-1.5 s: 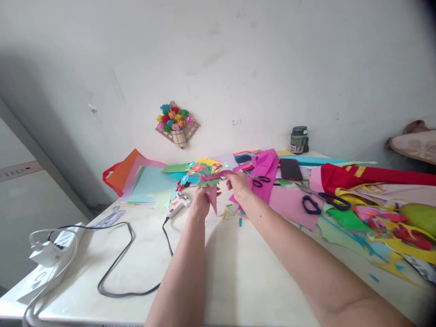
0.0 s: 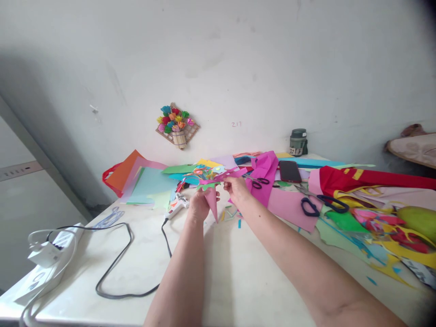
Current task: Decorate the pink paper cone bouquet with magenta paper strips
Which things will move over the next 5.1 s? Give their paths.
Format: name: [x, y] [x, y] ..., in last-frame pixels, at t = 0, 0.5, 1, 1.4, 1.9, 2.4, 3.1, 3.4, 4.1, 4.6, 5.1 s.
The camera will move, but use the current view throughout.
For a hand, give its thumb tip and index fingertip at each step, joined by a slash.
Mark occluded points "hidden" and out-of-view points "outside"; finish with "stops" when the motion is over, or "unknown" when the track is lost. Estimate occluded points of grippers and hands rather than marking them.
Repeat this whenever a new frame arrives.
pink paper cone flower bouquet: [209, 187] [208, 188] [205, 187] [205, 184] [206, 184] [208, 183] [211, 182] [216, 187] [226, 200] stops
magenta paper strip: [224, 177] [223, 179] [221, 181] [224, 182] [235, 170] [236, 173] [230, 179] [228, 178] [229, 185] [229, 181] [226, 182]

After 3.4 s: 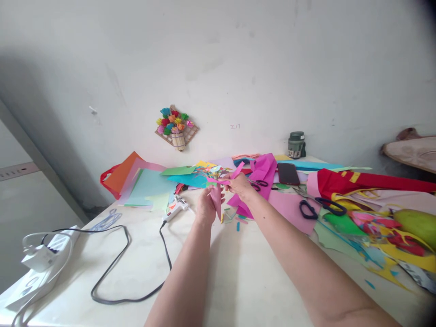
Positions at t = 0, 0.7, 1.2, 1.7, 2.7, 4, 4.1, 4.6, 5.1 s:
pink paper cone flower bouquet: [215, 189] [225, 202] stops
right hand: [217, 179]/[223, 183] [225, 188]/[226, 189] [224, 186]/[228, 188] [226, 184]/[229, 187] [235, 181]/[232, 182] [231, 186]/[228, 183] [231, 185]/[227, 182] [229, 185]/[229, 184] [226, 186]/[229, 182]

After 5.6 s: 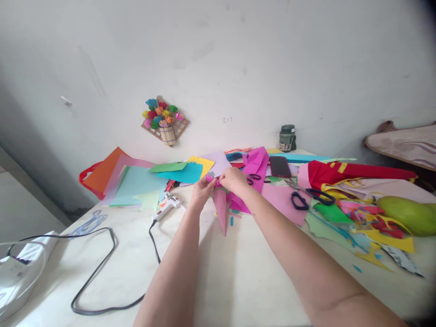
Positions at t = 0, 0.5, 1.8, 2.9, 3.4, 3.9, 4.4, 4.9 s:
right hand: [222, 180]/[221, 179] [222, 187]/[218, 186] [220, 185]/[219, 189] [219, 186]/[219, 191] [220, 188]/[219, 190] [218, 189]/[221, 188] stops

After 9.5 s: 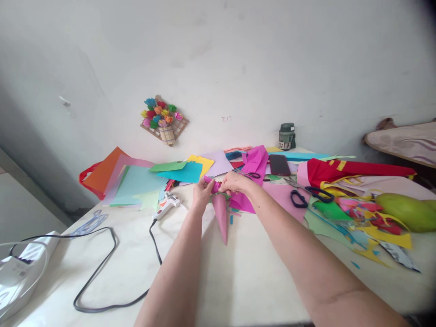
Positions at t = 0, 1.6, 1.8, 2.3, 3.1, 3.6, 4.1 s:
magenta paper strip: [216, 186] [218, 190] [218, 190] [217, 191] [214, 192] [213, 192] [209, 191]
left hand: [216, 179]/[213, 184] [211, 186]/[209, 190] [214, 188]/[211, 191] [213, 188]/[210, 192] [207, 189]/[206, 192] [205, 184]/[204, 193] [204, 203]/[206, 207]
right hand: [221, 191]/[223, 192] [239, 198]/[238, 197] [236, 198]/[237, 198] [232, 196]/[232, 195] [235, 197]/[236, 197] [230, 199]/[235, 199] [227, 205]/[233, 196]

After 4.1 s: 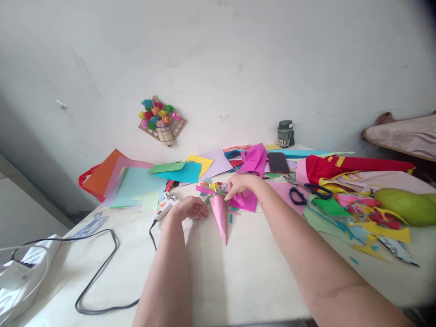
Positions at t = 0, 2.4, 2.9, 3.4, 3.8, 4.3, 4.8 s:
pink paper cone flower bouquet: [217, 203] [196, 178] stops
magenta paper strip: [207, 191] [209, 177] [207, 178] [208, 177] [209, 177] [210, 174] [204, 176]
left hand: [203, 203]/[205, 207] [209, 183]/[206, 178] unknown
right hand: [226, 204]/[232, 195] [211, 178]/[219, 180] [216, 181]/[222, 182] [214, 174]/[221, 176] [214, 175]/[220, 178] [224, 168]/[230, 170] [214, 167]/[216, 170]

